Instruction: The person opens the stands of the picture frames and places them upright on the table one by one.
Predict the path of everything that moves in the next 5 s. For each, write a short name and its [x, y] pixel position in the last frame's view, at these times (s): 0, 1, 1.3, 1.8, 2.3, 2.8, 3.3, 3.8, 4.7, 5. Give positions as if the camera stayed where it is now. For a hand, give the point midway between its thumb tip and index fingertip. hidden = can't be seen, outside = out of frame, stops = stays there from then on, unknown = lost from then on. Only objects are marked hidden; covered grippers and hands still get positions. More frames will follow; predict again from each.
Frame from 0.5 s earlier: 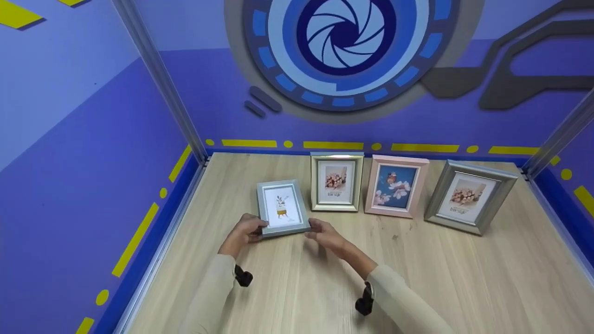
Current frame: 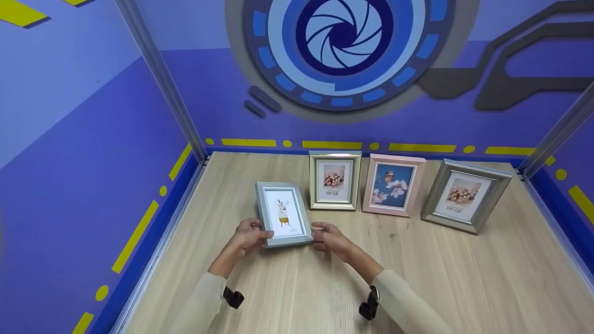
light blue picture frame: [283, 214] [329, 219] [350, 218] [358, 216] [358, 219] [357, 220] [351, 220] [347, 224] [315, 213] [296, 205]
left hand: [273, 233] [331, 243] [348, 244] [355, 242] [352, 244] [336, 239] [326, 238] [339, 242] [301, 232] [282, 222]
right hand: [316, 233] [333, 239] [345, 242] [353, 239] [352, 240] [352, 239] [352, 235] [357, 230] [340, 221] [325, 215]

